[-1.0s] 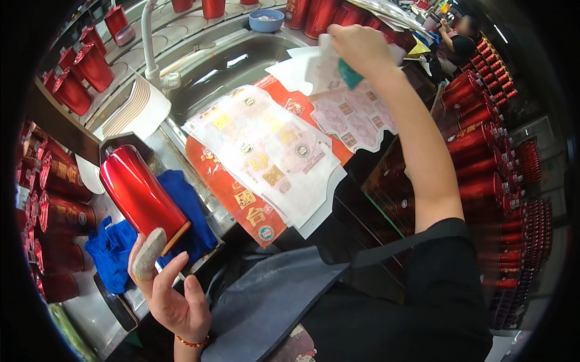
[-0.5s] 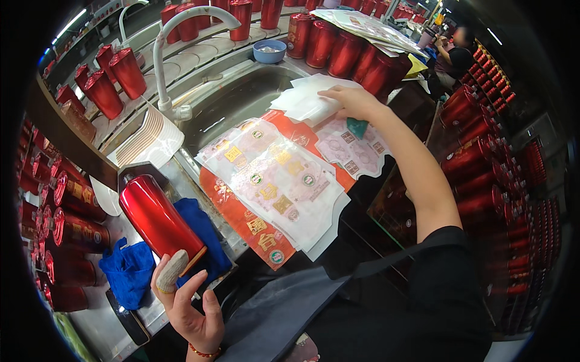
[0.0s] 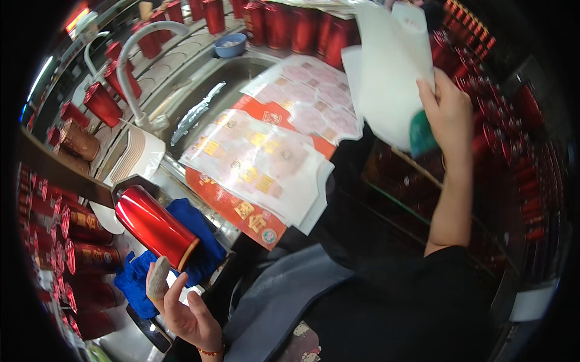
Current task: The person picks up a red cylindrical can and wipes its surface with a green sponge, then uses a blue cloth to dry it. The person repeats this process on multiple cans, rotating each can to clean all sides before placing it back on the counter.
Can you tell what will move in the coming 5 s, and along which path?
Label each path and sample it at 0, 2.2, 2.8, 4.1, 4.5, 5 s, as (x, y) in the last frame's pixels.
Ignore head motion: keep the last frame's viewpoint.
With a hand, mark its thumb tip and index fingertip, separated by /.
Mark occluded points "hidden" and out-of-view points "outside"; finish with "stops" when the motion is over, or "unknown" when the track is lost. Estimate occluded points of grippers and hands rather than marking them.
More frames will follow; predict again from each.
green squeegee pad: (421, 134) (368, 142) (220, 95) (180, 190) (179, 190) (227, 193)
translucent decal with gold print: hidden hidden (190, 122) (168, 237) (157, 228) (173, 214)
left hand: (187, 292)/(181, 276) (204, 299)/(190, 284) (210, 247)/(155, 232) (211, 254)/(146, 237) (176, 230)/(136, 226) (159, 235)/(148, 223)
right hand: (417, 82)/(420, 79) (348, 105)/(347, 102) (193, 113)/(203, 115) (162, 213)/(156, 217) (146, 205)/(137, 195) (174, 197)/(177, 184)

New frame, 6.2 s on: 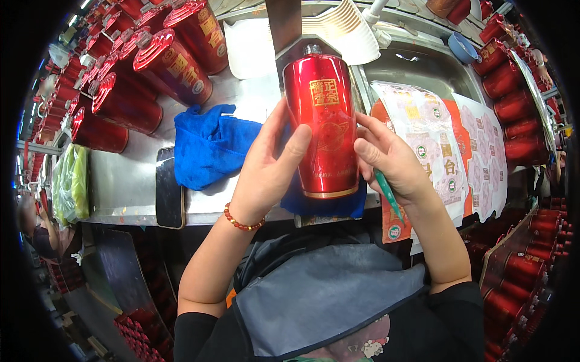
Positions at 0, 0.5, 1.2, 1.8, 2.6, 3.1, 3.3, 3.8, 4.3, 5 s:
green squeegee pad: (386, 191) (388, 189) (387, 189) (387, 193) (386, 192) (385, 192) (385, 192) (335, 94) (378, 118) (354, 200)
translucent decal with gold print: (330, 127) (328, 126) (327, 127) (326, 130) (329, 131) (328, 132) (328, 134) (330, 142) (332, 133) (333, 131)
left hand: (308, 124)/(292, 95) (310, 131)/(299, 100) (307, 136)/(301, 107) (317, 146)/(304, 110) (316, 148)/(299, 114) (317, 149)/(301, 114) (316, 149)/(301, 114) (321, 149)/(304, 111) (320, 148)/(300, 115) (340, 194)/(287, 109)
right hand: (350, 141)/(346, 115) (352, 142)/(345, 117) (352, 140)/(343, 116) (350, 148)/(343, 117) (349, 146)/(342, 117) (349, 146)/(342, 117) (355, 140)/(344, 116) (339, 94)/(330, 75) (372, 121)/(364, 106) (379, 188)/(362, 175)

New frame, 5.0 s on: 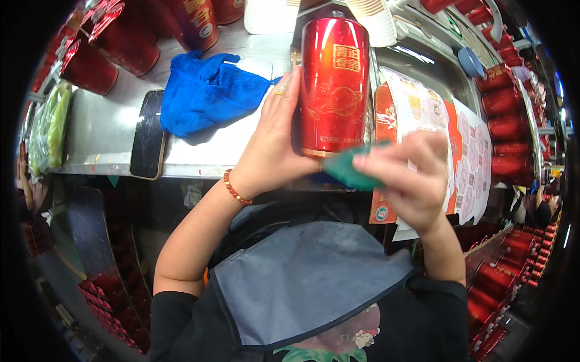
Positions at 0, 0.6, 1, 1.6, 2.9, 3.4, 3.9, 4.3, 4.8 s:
red cylindrical bottle: (333, 86) (337, 82) (335, 84) (335, 87) (327, 88) (330, 86) (334, 88) (318, 83) (308, 72)
green squeegee pad: (353, 168) (332, 174) (412, 40) (388, 38) (400, 80) (393, 75) (356, 123) (337, 189) (378, 105)
translucent decal with gold print: (341, 97) (354, 96) (354, 99) (345, 103) (322, 100) (346, 104) (351, 89) (317, 89) (303, 65)
left hand: (334, 164)/(298, 65) (340, 149)/(307, 63) (343, 152)/(303, 65) (325, 157)/(301, 67) (316, 161)/(300, 78) (336, 156)/(304, 63) (334, 158)/(307, 65) (308, 159)/(276, 60) (285, 131)/(273, 54)
right hand: (380, 161)/(369, 142) (370, 164)/(346, 140) (395, 68)/(392, 54) (383, 68)/(376, 52) (401, 90)/(401, 77) (388, 106)/(381, 87) (370, 127)/(367, 109) (350, 194)/(342, 162) (382, 104)/(372, 71)

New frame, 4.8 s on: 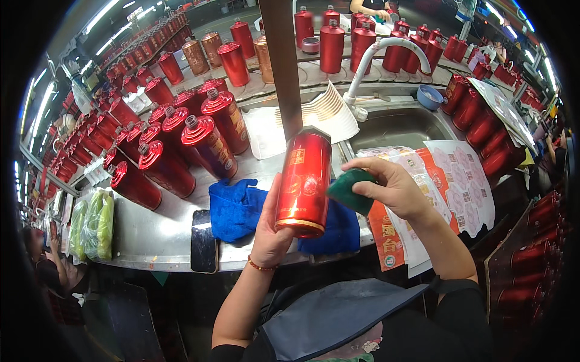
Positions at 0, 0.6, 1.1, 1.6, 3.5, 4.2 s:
red cylindrical bottle: (304, 183) (290, 208) (502, 295) hidden hidden hidden
green squeegee pad: (352, 190) (353, 178) (501, 336) hidden (467, 326) (354, 318)
black smartphone: (204, 242) (204, 242) hidden hidden (201, 240) (237, 280)
left hand: (300, 226)/(279, 175) (257, 240)/(278, 202) (337, 300)/(368, 233) (253, 216)/(251, 187) (219, 244)/(183, 235) (261, 286)/(244, 262)
right hand: (353, 188)/(341, 169) (340, 153)/(328, 161) (520, 296)/(524, 287) unknown

